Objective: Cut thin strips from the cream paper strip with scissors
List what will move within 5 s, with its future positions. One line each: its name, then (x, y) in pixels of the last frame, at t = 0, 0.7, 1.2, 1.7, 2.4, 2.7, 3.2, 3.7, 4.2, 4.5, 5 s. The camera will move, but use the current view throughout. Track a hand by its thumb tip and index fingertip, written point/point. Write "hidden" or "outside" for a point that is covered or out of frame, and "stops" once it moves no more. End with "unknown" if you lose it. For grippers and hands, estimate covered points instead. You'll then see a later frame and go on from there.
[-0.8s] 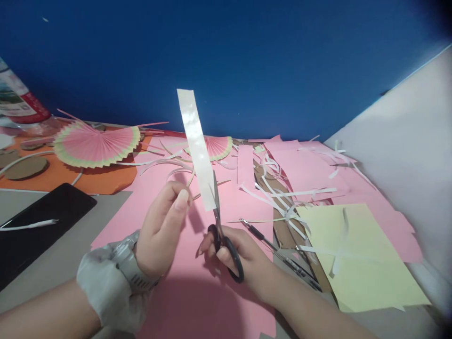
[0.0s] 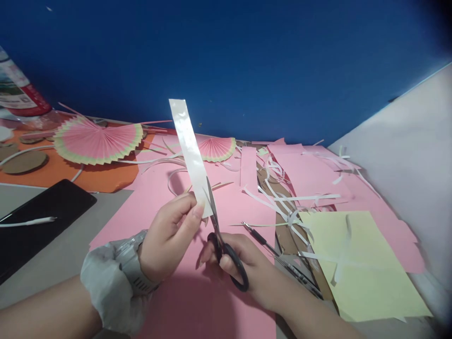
cream paper strip: (192, 156) (191, 154) (191, 155) (190, 153) (188, 152) (188, 151) (187, 150) (178, 156) stops
left hand: (200, 204)/(196, 227) (200, 203)/(196, 228) (199, 203)/(197, 228) (199, 204)/(195, 229) (199, 204)/(195, 230) (199, 204)/(195, 228) (200, 207)/(196, 229) (186, 196)/(186, 217) stops
right hand: (218, 256)/(210, 270) (216, 258)/(210, 272) (216, 256)/(213, 272) (214, 255)/(215, 273) (213, 256)/(218, 271) (212, 255)/(216, 273) (212, 255)/(215, 272) (206, 259)/(209, 276) stops

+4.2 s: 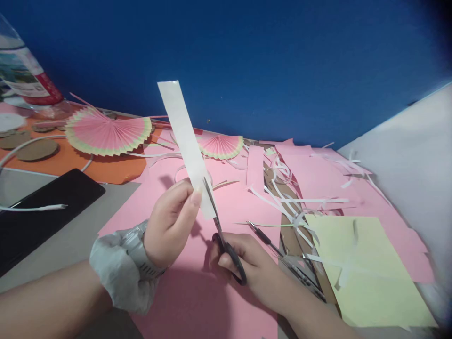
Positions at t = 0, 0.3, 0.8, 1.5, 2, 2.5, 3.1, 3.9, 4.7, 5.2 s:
cream paper strip: (188, 149) (188, 150) (187, 150) (186, 148) (187, 146) (186, 148) (184, 158) (201, 173) (201, 167) (189, 165)
black-handled scissors: (220, 233) (219, 232) (219, 233) (219, 233) (219, 232) (219, 232) (217, 234) (225, 244) (223, 243) (222, 241)
left hand: (197, 192)/(196, 213) (196, 192)/(196, 212) (198, 191)/(195, 214) (196, 192)/(198, 212) (195, 194)/(198, 212) (197, 193)/(198, 212) (186, 182)/(188, 199) (201, 197)/(202, 212) (200, 197)/(201, 210) (188, 187)/(192, 198)
right hand: (215, 255)/(218, 272) (213, 256)/(214, 272) (213, 253)/(217, 272) (214, 254)/(218, 273) (212, 255)/(225, 272) (211, 254)/(219, 271) (211, 259)/(217, 273) (232, 268)/(205, 267) (219, 271)/(210, 265) (220, 266)/(207, 263)

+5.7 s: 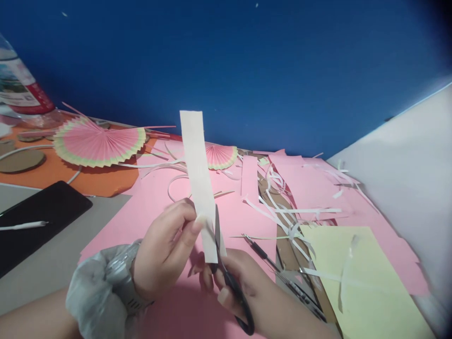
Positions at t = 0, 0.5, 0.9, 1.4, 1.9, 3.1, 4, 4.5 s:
cream paper strip: (201, 186) (213, 194) (217, 204) (215, 207) (214, 206) (212, 202) (211, 212) (214, 209)
left hand: (197, 218)/(195, 234) (207, 222)/(205, 242) (212, 230)/(208, 248) (212, 229)/(209, 249) (213, 231)/(211, 251) (216, 229)/(211, 250) (211, 230)/(207, 250) (211, 230)/(206, 251)
right hand: (216, 290)/(211, 287) (216, 282)/(211, 281) (226, 281)/(208, 279) (229, 282)/(199, 267) (228, 279)/(210, 282) (227, 277)/(212, 286) (218, 285)/(220, 287) (225, 283)/(202, 280)

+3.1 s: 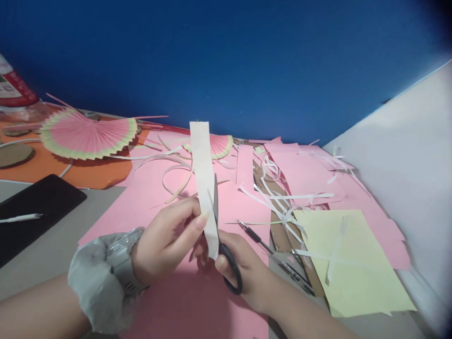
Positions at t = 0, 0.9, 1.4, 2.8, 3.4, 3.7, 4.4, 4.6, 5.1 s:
cream paper strip: (205, 188) (204, 198) (207, 195) (203, 196) (202, 194) (201, 191) (201, 189) (201, 189) (193, 192)
left hand: (208, 214)/(205, 234) (204, 215)/(201, 234) (204, 215)/(199, 234) (202, 213)/(199, 234) (204, 212)/(199, 233) (205, 214)/(197, 234) (204, 216)/(196, 236) (206, 213)/(198, 233) (191, 204)/(189, 226)
right hand: (218, 256)/(207, 267) (209, 263)/(214, 267) (216, 261)/(197, 262) (214, 261)/(200, 266) (214, 259)/(213, 265) (214, 259)/(218, 267) (212, 257)/(218, 270) (205, 257)/(219, 267) (202, 263)/(207, 275)

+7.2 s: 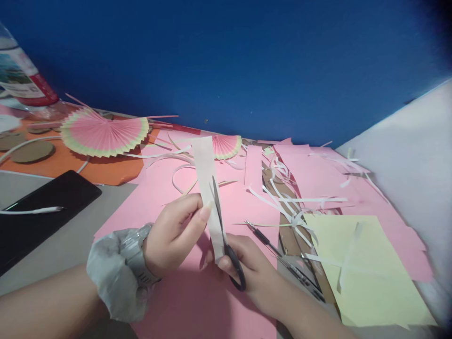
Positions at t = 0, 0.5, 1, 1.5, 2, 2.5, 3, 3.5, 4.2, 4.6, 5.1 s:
cream paper strip: (209, 198) (209, 197) (210, 197) (209, 197) (208, 207) (208, 205) (208, 208) (208, 206) (205, 210) stops
left hand: (208, 208)/(202, 231) (207, 207)/(201, 230) (207, 209)/(201, 230) (210, 207)/(201, 230) (199, 199)/(198, 217) (202, 201)/(198, 220) (201, 201)/(198, 220) (200, 203)/(198, 220) stops
right hand: (215, 255)/(215, 271) (213, 255)/(221, 269) (211, 254)/(219, 269) (213, 255)/(220, 271) (210, 260)/(220, 272) (210, 257)/(215, 272) (212, 257)/(221, 274) (216, 258)/(222, 271) (211, 260)/(225, 271) stops

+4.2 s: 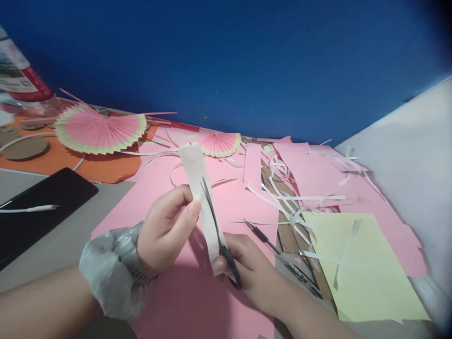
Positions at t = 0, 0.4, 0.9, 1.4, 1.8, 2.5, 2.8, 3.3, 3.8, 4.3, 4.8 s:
cream paper strip: (204, 208) (205, 206) (203, 207) (207, 219) (209, 218) (207, 216) (207, 218) (207, 218) (207, 224) stops

